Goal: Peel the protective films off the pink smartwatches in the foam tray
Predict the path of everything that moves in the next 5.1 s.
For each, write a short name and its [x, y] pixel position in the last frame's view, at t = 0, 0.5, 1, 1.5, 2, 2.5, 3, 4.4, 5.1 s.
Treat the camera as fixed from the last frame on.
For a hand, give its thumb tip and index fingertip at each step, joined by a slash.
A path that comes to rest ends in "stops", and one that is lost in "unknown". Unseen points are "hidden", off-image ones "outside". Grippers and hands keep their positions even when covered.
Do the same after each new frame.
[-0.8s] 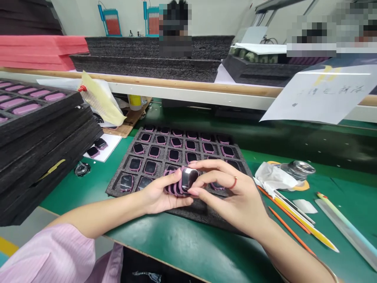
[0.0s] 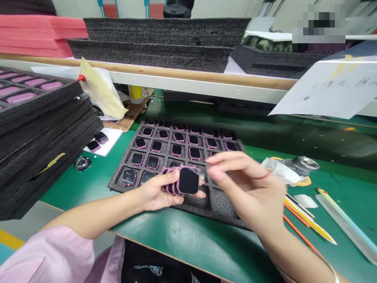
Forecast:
stack of pink smartwatches: [173, 181] [171, 179] [172, 179] [172, 180] [173, 178] [172, 180] [171, 170] [176, 179] [176, 180]
pink smartwatch: [188, 181] [188, 180] [188, 180] [188, 180] [190, 181] [187, 182] [199, 193] [196, 192] [196, 192]
clear protective film: [204, 167] [208, 158] [212, 150] [191, 177] hidden hidden hidden hidden hidden
clear protective film: hidden hidden hidden hidden hidden hidden [177, 169] [209, 151] hidden
left hand: [180, 169]/[195, 176] [177, 165]/[200, 179] [177, 166]/[197, 172] [177, 167]/[192, 172] [180, 167]/[190, 175] [178, 171]/[194, 179] [178, 158]/[185, 162] [178, 156]/[195, 174] [182, 162]/[189, 185]
right hand: [211, 169]/[213, 175] [183, 193]/[186, 164] [222, 161]/[227, 145] [221, 200]/[191, 190] [180, 193]/[184, 166] [188, 187]/[186, 166] [204, 196]/[198, 180] [214, 161]/[212, 158] [176, 195]/[176, 166]

